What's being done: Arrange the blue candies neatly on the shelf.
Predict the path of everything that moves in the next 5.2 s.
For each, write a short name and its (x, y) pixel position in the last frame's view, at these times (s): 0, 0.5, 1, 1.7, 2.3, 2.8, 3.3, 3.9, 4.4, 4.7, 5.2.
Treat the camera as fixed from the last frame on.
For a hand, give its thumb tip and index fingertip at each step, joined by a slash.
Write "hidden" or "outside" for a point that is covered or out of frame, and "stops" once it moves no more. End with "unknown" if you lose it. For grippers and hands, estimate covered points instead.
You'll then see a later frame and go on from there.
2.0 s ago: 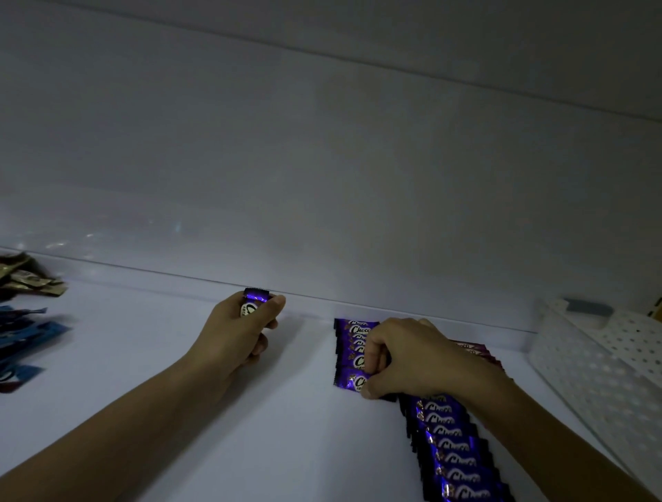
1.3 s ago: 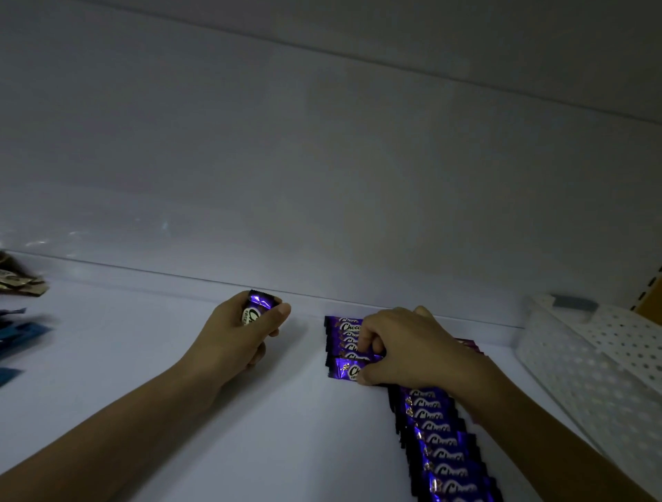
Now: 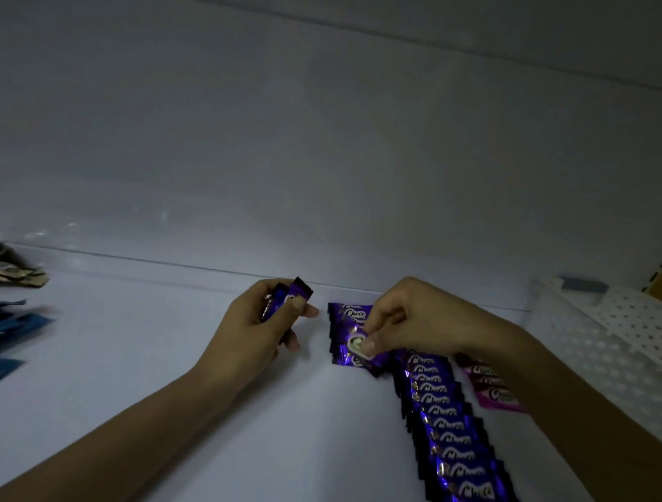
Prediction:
purple Choco candy: (364, 349) (360, 365) (364, 363) (365, 364) (365, 364) (365, 364) hidden hidden hidden hidden hidden
purple Choco candy: (293, 300) (293, 298) (316, 298) (324, 295) (333, 317) (324, 307) (366, 381) (360, 375) stops
purple Choco candy: (273, 301) (272, 301) (278, 311) (286, 318) (298, 324) (307, 347) (269, 311) (305, 323) (346, 292) (338, 294) (363, 358)
left hand: (297, 294)/(304, 288) (291, 297)/(303, 304) (307, 303)/(310, 313) (320, 304)/(318, 318) (313, 320)/(313, 316) (317, 315)/(300, 321) (299, 297)/(302, 283) (306, 275)/(342, 258) (320, 301)/(334, 303) (307, 304)/(309, 306) (313, 329)/(325, 319)
right hand: (357, 352)/(360, 347) (351, 365)/(360, 356) (356, 364)/(356, 347) (328, 307)/(321, 300) (348, 324)/(333, 308) (335, 307)/(330, 310) (365, 382)/(357, 370) (331, 353)/(334, 345) (352, 290)/(340, 287) (344, 307)/(331, 286) (351, 358)/(348, 346)

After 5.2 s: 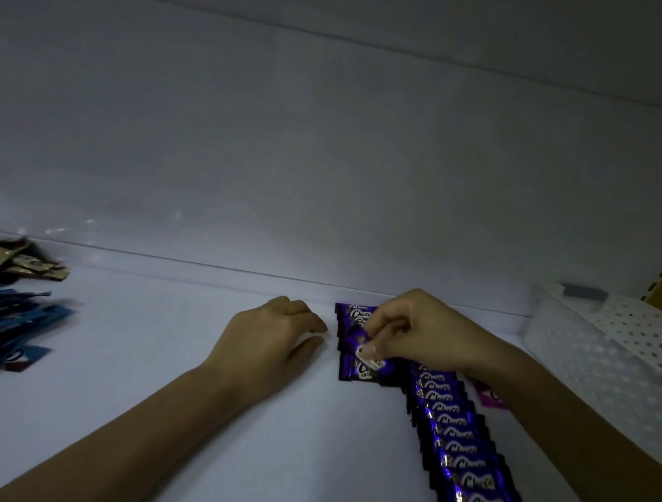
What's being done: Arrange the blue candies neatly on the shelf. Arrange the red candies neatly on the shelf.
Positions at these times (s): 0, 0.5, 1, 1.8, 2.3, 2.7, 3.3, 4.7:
purple Choco candy: (370, 355) (370, 375) stops
bunch of blue Choco candies: hidden hidden hidden outside (15, 322) (32, 311) (19, 253) (213, 301)
left hand: (323, 326)/(335, 317) (316, 334)/(320, 307) (315, 339)/(312, 325) outside (55, 361)/(44, 301) (38, 316)/(62, 295) outside/(19, 215) (218, 266)/(224, 259)
right hand: (359, 355)/(356, 343) (353, 380)/(365, 366) (356, 349)/(358, 292) (41, 349)/(82, 319) (78, 358)/(117, 308) (105, 343)/(139, 311) (71, 358)/(100, 345) (291, 277)/(283, 271)

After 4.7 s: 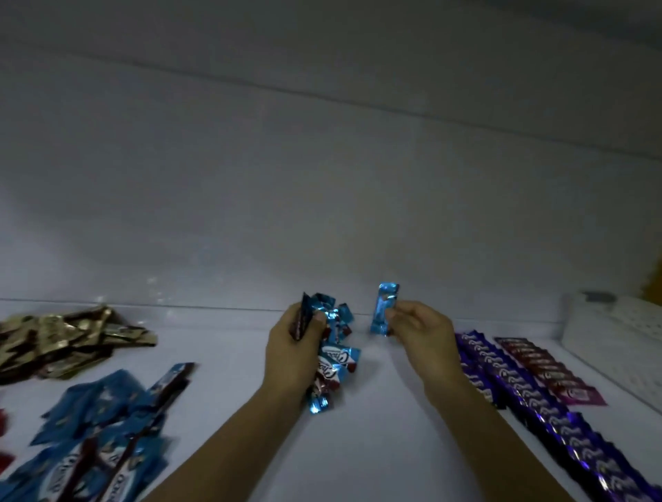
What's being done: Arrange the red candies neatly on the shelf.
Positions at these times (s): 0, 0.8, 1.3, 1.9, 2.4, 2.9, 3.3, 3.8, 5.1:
bunch of blue Choco candies: (327, 347) (316, 339) (322, 342) (341, 361) (339, 359) (328, 349) (327, 348) (329, 349) (337, 358)
blue Choco candy: (385, 308) (373, 358) (376, 335) (376, 335) (376, 335) (376, 335) (376, 335) (376, 335) hidden
blue Choco candy: hidden hidden hidden (359, 334) (385, 315) (391, 330) (422, 316) (381, 324) hidden
left hand: (322, 313)/(327, 305) (308, 305)/(312, 300) (313, 310)/(315, 301) (342, 321)/(348, 309) (337, 322)/(344, 308) (322, 312)/(324, 300) (320, 312)/(321, 301) (322, 312)/(322, 300) (339, 322)/(346, 308)
right hand: (389, 315)/(387, 311) (380, 352)/(373, 345) (346, 349)/(361, 326) (363, 319)/(359, 328) (403, 309)/(399, 313) (391, 339)/(387, 326) (408, 313)/(411, 311) (393, 313)/(385, 316) (352, 309)/(345, 312)

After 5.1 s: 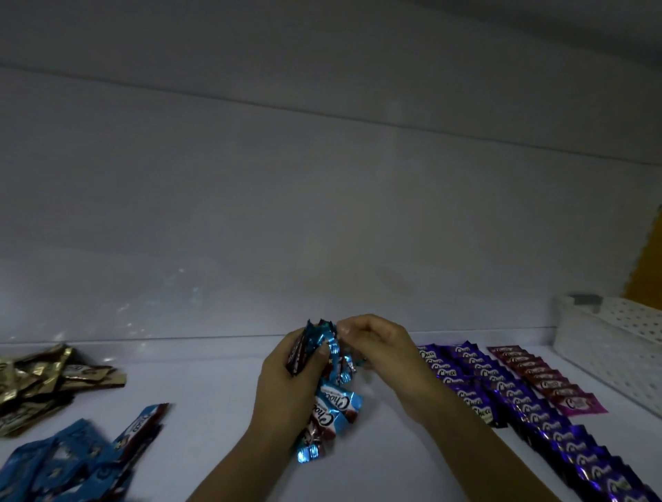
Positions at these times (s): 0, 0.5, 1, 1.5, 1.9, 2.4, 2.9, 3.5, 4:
bunch of blue Choco candies: (327, 387) (332, 396) (326, 390) (328, 388) (330, 388) (318, 379) (307, 379) (298, 370) (295, 372)
blue Choco candy: hidden (355, 341) (351, 346) (347, 341) (349, 323) (357, 359) (365, 398) (373, 361) (373, 363)
left hand: (327, 345)/(333, 330) (332, 350)/(345, 354) (326, 344)/(335, 338) (330, 343)/(332, 342) (333, 351)/(335, 345) (311, 341)/(312, 339) (301, 335)/(307, 339) (284, 331)/(291, 337) (276, 333)/(284, 340)
right hand: (340, 330)/(333, 334) (352, 319)/(352, 325) (342, 315)/(344, 330) (347, 311)/(351, 322) (362, 316)/(353, 324) (354, 355)/(370, 358) (367, 400)/(361, 383) (380, 350)/(373, 340) (381, 357)/(364, 337)

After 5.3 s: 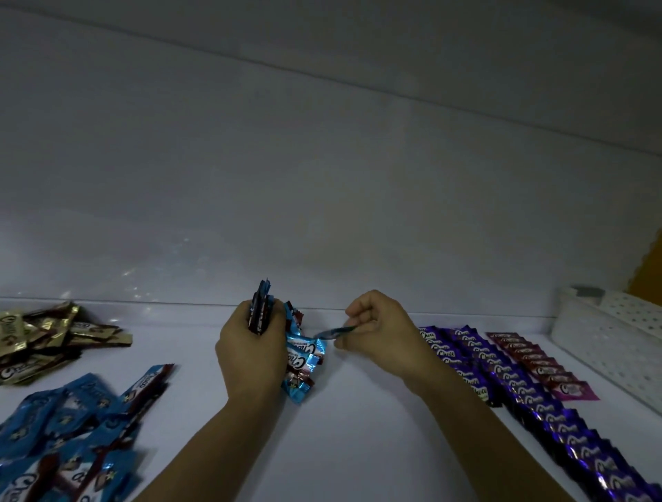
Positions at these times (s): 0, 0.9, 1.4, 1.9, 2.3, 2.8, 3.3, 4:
bunch of blue Choco candies: (295, 344) (300, 350) (305, 352) (305, 353) (319, 365) (325, 375) (318, 365) (308, 351)
blue Choco candy: (335, 332) (394, 302) (377, 345) (378, 345) (371, 343) (371, 343) (371, 343) hidden
blue Choco candy: hidden hidden hidden hidden hidden (322, 317) (348, 299) (348, 375)
left hand: (277, 301)/(284, 311) (287, 302)/(294, 315) (289, 305)/(295, 317) (292, 308)/(298, 318) (315, 321)/(322, 327) (323, 330)/(333, 331) (310, 319)/(319, 317) (295, 312)/(302, 306)
right hand: (334, 344)/(346, 318) (389, 303)/(390, 298) (376, 328)/(372, 324) (381, 327)/(371, 319) (333, 296)/(331, 292) (333, 294)/(325, 302) (372, 286)/(364, 291) (339, 373)/(337, 362)

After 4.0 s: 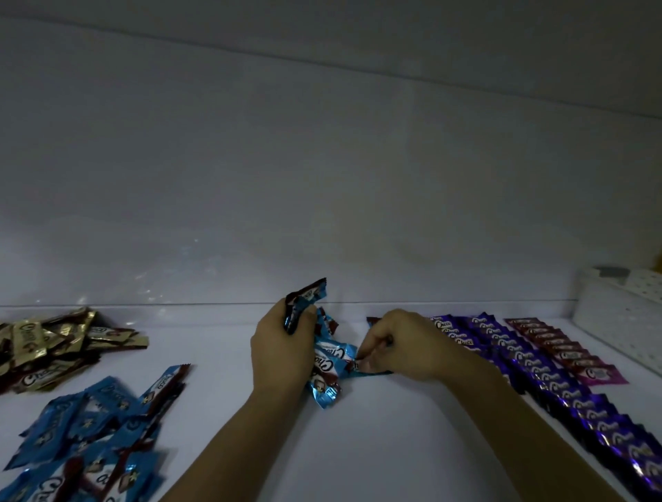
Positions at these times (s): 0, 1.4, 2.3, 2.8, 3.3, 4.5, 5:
bunch of blue Choco candies: (323, 346) (337, 371) (333, 363) (331, 362) (332, 364) (319, 335) (320, 335)
blue Choco candy: (364, 367) (405, 346) (405, 346) hidden hidden hidden hidden
blue Choco candy: hidden (363, 283) (380, 330) (406, 353) (405, 352) hidden (405, 355)
left hand: (307, 307)/(314, 301) (340, 321)/(348, 328) (330, 312)/(335, 324) (330, 311)/(334, 324) (329, 312)/(334, 323) (329, 290)/(323, 304) (335, 309)/(324, 294)
right hand: (355, 367)/(352, 356) (375, 286)/(369, 283) (375, 327)/(367, 320) (403, 346)/(396, 339) (401, 344)/(395, 336) (319, 356)/(330, 339) (353, 299)/(344, 308)

